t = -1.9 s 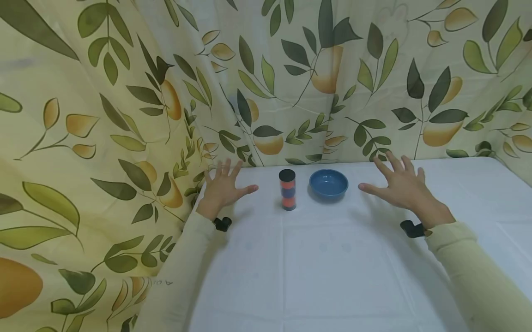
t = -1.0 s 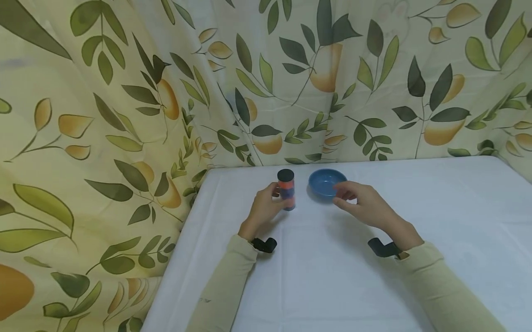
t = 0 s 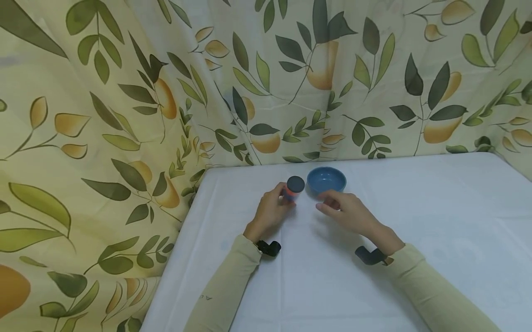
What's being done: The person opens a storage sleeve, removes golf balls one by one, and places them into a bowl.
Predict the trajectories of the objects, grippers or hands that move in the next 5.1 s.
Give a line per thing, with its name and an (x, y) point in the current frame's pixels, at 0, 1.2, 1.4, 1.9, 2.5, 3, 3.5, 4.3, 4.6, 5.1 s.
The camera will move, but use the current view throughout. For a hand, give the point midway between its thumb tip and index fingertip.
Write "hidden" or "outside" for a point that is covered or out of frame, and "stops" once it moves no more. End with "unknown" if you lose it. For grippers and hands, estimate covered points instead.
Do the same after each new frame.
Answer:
clear plastic storage sleeve: (292, 193) (300, 198) (300, 199) (299, 202) (298, 203) (296, 202) (292, 195) stops
black round cap: (295, 184) (323, 196) (321, 198) (321, 200) (320, 201) (321, 200) (322, 211) (323, 216) stops
orange golf ball: (293, 192) (311, 198) (311, 199) (310, 202) (309, 203) (307, 202) (302, 193) (303, 196) stops
orange golf ball: (288, 199) (285, 199) (284, 200) (283, 201) (282, 202) (280, 201) stops
right hand: (327, 203) (328, 200) (328, 201) (328, 205) (326, 206) (328, 202) (330, 212) (333, 216) (334, 217) (334, 211)

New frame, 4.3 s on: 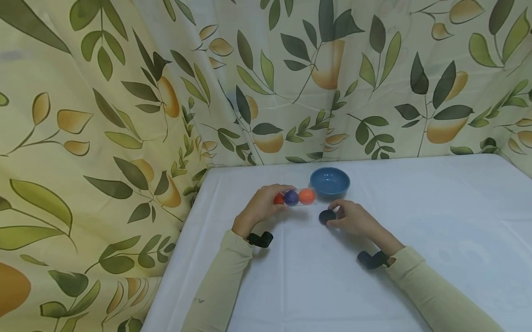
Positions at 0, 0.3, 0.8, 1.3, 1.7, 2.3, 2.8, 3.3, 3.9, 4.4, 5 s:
orange golf ball: (307, 196) (308, 197) (309, 198) (314, 198) (315, 201) (315, 203) (320, 203) (325, 201) (328, 195) (333, 190) (340, 180)
blue golf ball: (291, 197) (292, 198) (293, 199) (297, 199) (297, 199) (297, 200) (303, 200) (307, 199) (309, 196) (307, 193) (303, 190)
orange golf ball: (279, 198) (280, 199) (280, 199) (284, 199) (284, 198) (286, 198) (289, 198) (291, 198) (287, 197) (283, 195) (280, 194)
right hand: (337, 217) (338, 217) (338, 212) (331, 204) (330, 204) (330, 206) (330, 206) (332, 204) (335, 199) (341, 194) (348, 181)

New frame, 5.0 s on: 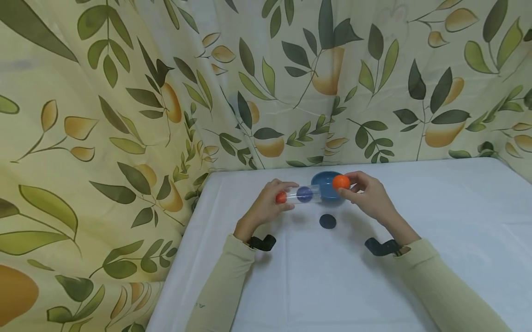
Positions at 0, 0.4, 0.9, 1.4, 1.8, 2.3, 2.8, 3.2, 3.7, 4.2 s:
orange golf ball: (341, 184) (336, 173) (336, 174) (337, 177) (335, 180) (336, 182) (337, 184) (324, 189) stops
right hand: (348, 184) (345, 173) (345, 175) (345, 180) (346, 183) (347, 185) (348, 186) (349, 185) (345, 178) (322, 194)

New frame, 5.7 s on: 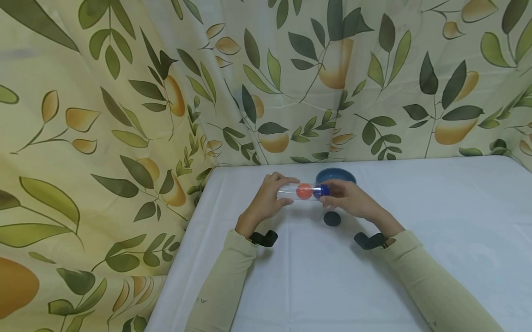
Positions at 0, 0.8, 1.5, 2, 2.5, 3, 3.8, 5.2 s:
blue golf ball: (321, 191) (327, 182) (340, 175) (349, 171) (350, 176) (350, 180) (350, 181) hidden
orange golf ball: (304, 191) (297, 187) (282, 189) stops
right hand: (328, 195) (334, 185) (348, 176) (356, 172) (359, 176) (358, 180) (359, 182) (339, 186)

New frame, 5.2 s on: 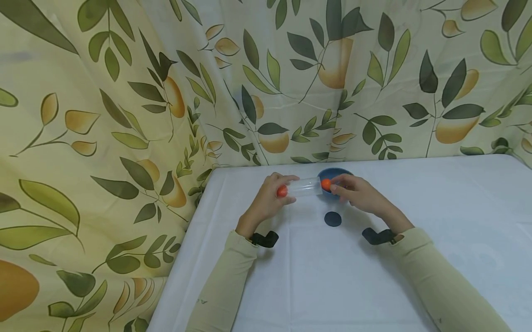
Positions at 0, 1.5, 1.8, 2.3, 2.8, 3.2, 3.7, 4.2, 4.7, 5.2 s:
orange golf ball: (283, 191) (286, 191) (306, 191) (319, 191) (319, 192) (320, 192) (323, 190) (327, 185) (335, 176) (342, 172)
right hand: (340, 186) (329, 195) (328, 195) (329, 194) (331, 193) (331, 194) (333, 192) (338, 186) (345, 177) (352, 171)

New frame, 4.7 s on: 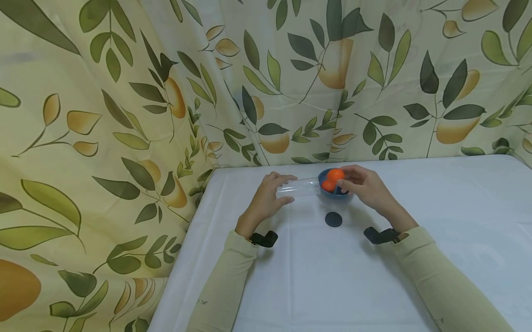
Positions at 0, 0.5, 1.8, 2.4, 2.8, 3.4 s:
orange golf ball: (336, 176) (343, 172) (352, 176) (350, 179) (347, 183) (346, 185)
right hand: (346, 177) (352, 171) (362, 176) (360, 179) (362, 179) (365, 176)

